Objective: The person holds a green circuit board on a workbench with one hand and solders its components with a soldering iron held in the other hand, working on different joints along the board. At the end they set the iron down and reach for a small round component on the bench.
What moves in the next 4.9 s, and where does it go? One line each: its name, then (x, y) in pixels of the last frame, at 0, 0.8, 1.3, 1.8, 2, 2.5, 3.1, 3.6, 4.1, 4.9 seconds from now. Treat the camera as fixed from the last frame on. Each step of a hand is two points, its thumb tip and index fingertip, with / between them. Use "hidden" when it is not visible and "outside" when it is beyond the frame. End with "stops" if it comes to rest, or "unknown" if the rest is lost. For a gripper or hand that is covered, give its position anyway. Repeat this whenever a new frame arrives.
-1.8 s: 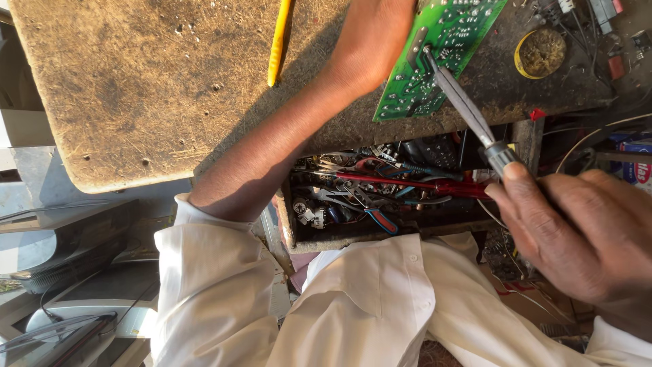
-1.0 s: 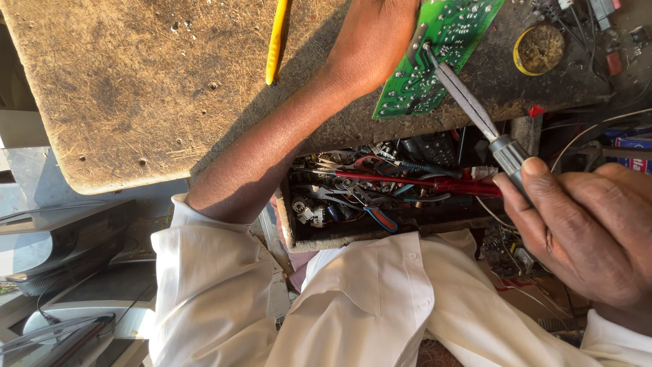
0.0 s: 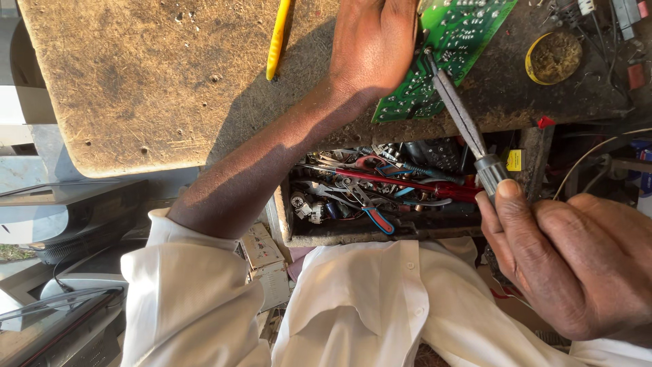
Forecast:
green circuit board: (440, 57) (443, 53) (377, 73) (352, 92) (341, 90) (340, 85) (346, 78) stops
soldering iron: (483, 158) (492, 166) (439, 171) (461, 173) (458, 164) (439, 160) (403, 176) (401, 174) (381, 182) (381, 180)
left hand: outside outside (343, 11)/(360, 16) (304, 65)/(319, 53) (291, 62)/(312, 43) (302, 73)/(283, 52) (310, 67)/(293, 50) (308, 65)/(287, 49) (310, 68)/(289, 53) (310, 69)/(283, 51)
right hand: (494, 211)/(501, 182) (503, 224)/(516, 191) (459, 214)/(479, 202) (493, 217)/(513, 205) (491, 208)/(509, 197) (468, 204)/(485, 197) (406, 221)/(426, 217) (405, 218)/(422, 211) (394, 228)/(400, 220) (386, 227)/(385, 218)

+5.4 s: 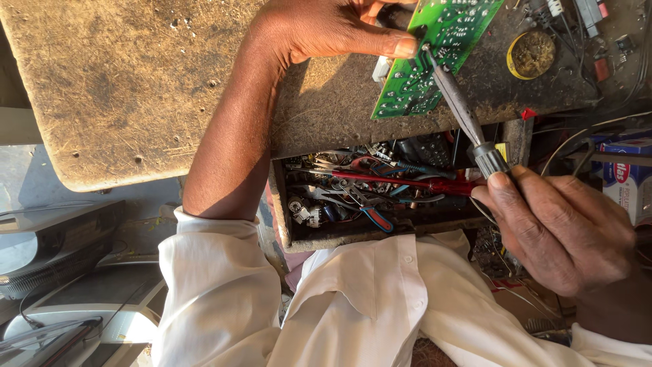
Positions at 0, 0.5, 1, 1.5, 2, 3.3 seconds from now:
green circuit board: (433, 56) (430, 57) (422, 65) (428, 60) (421, 58) (400, 58)
soldering iron: (481, 146) (472, 148) (484, 155) (499, 145) (491, 138) (477, 118)
left hand: (408, 53)/(397, 32) (408, 54)/(382, 28) (390, 61)/(349, 43) (394, 56)/(355, 39) (384, 49)/(352, 36) (362, 54)/(344, 43)
right hand: (489, 192)/(497, 173) (477, 198)/(485, 175) (490, 195)/(517, 179) (507, 189)/(545, 173) (505, 177)/(543, 159) (524, 144)/(524, 139)

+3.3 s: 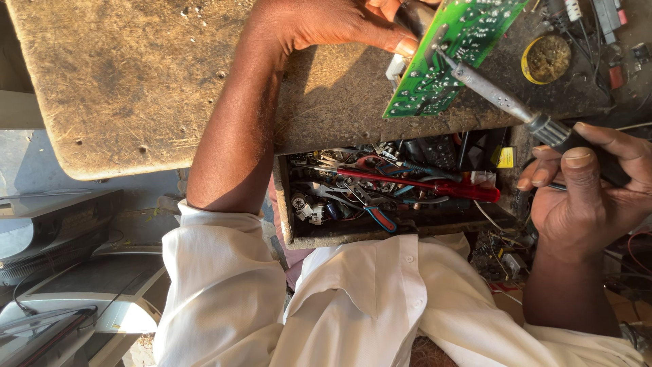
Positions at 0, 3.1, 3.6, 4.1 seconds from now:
soldering iron: (534, 121) outside stops
small blue screwdriver: (416, 168) (624, 87) (616, 90) (640, 98)
right hand: (582, 151)/(581, 145) (590, 76)/(622, 75) (581, 78)/(616, 74) (603, 81)/(644, 76)

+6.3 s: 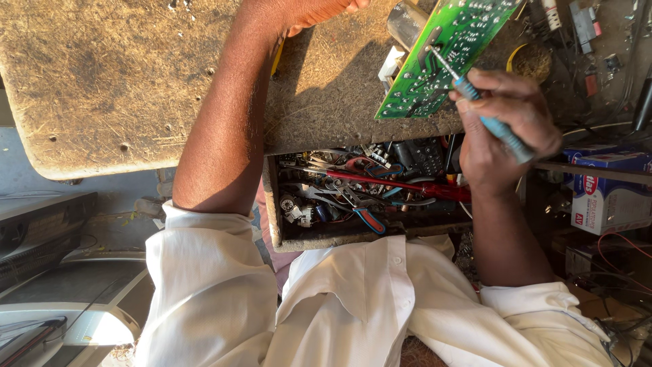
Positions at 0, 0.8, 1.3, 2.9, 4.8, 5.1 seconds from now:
green circuit board: (443, 57) (443, 57) (442, 58) (436, 71) hidden (443, 49)
soldering iron: (644, 98) (644, 98) (644, 98) outside (564, 80) (579, 74)
small blue screwdriver: (483, 109) (464, 116) (445, 126) (376, 171) stops
left hand: (376, 5)/(378, 6) (373, 18)/(375, 14) (370, 18)/(373, 10) (375, 44)/(379, 29) unknown
right hand: (463, 96)/(477, 103) (453, 108)/(453, 118) (434, 128)/(433, 130) (651, 120)/outside (627, 109)/(617, 100) (651, 103)/(641, 83)

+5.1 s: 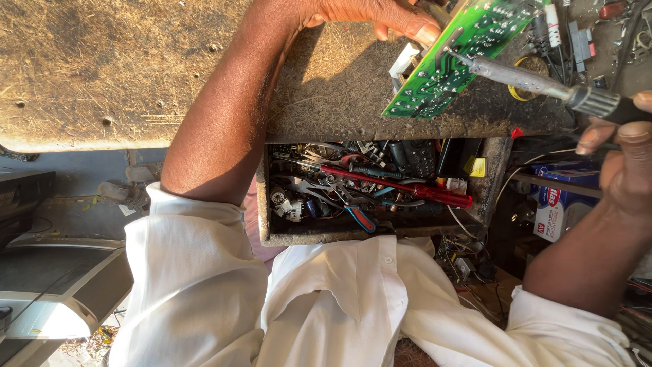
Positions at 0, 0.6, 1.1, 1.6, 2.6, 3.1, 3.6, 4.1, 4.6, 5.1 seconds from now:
soldering iron: (570, 96) (577, 88) (595, 63) (596, 56) (577, 89) (496, 144) (491, 148) (488, 151) (495, 146) (497, 152)
left hand: (431, 42)/(420, 34) (425, 40)/(427, 30) (429, 41)/(409, 31) (429, 44)/(411, 30) (428, 45)/(429, 36) (428, 45)/(415, 40) (429, 44)/(413, 39) (428, 45)/(412, 44) (430, 44)/(419, 46) (432, 45)/(411, 44)
right hand: (637, 130)/(628, 111) (640, 116)/(628, 99) (619, 86)/(614, 71) (604, 82)/(590, 68) (616, 118)/(613, 104) (508, 172)/(524, 166) (502, 178)/(519, 172) (494, 183)/(509, 174) (499, 175)/(521, 168) (490, 183)/(522, 178)

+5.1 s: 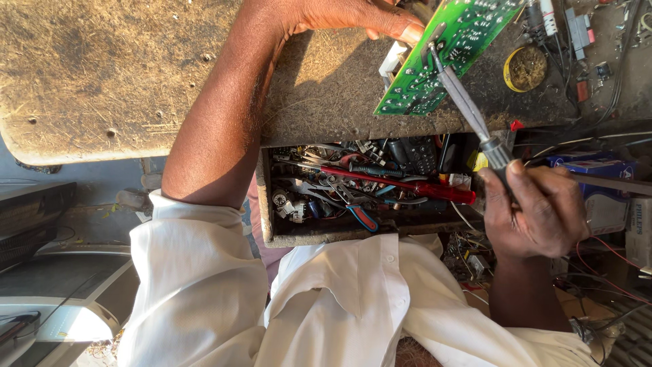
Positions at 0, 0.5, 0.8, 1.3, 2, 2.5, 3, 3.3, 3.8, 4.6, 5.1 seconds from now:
soldering iron: (487, 141) (475, 145) (476, 147) (476, 147) (462, 152) (461, 151) (461, 150) (458, 151) stops
right hand: (483, 172)/(512, 166) (470, 178)/(488, 172) (469, 184)/(493, 176) (470, 187)/(499, 180) (453, 184)/(478, 178) (452, 185)/(479, 176) (453, 181)/(478, 176) (450, 182)/(476, 175) (448, 178)/(471, 175) stops

